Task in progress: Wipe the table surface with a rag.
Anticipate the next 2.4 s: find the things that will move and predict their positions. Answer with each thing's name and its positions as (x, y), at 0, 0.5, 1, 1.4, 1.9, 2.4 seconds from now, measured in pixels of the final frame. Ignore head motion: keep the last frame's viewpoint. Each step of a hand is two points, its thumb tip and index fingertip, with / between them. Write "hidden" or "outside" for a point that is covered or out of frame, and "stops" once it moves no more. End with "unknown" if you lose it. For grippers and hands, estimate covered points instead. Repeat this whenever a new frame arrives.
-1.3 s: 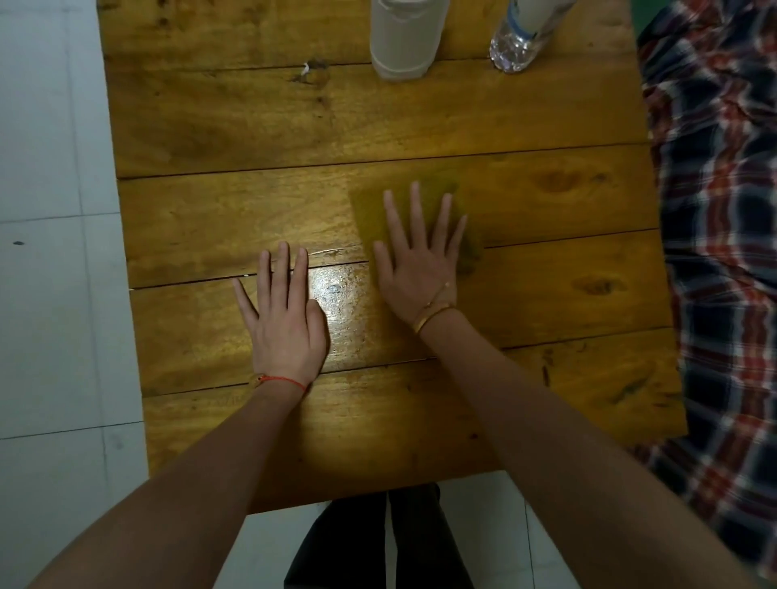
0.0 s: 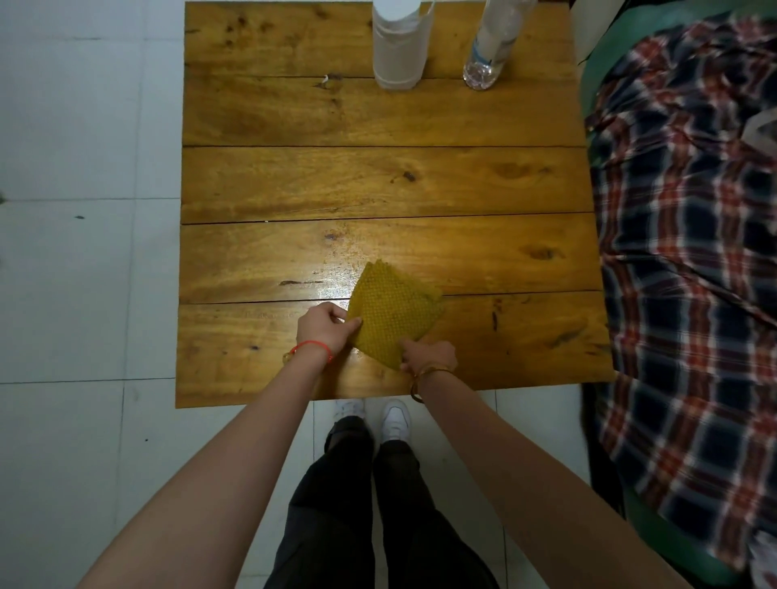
yellow folded rag: (392, 312) (381, 303) (311, 216) (249, 94) (239, 47) (241, 55)
left hand: (359, 318)/(347, 321) (347, 312)/(343, 310) (277, 224)/(276, 198) (215, 111)/(216, 72) (215, 68)/(208, 27) (213, 92)/(204, 55)
right hand: (399, 341)/(405, 355) (402, 312)/(404, 313) (338, 223)/(338, 214) (277, 88)/(270, 85) (266, 63)/(275, 43) (272, 75)/(286, 59)

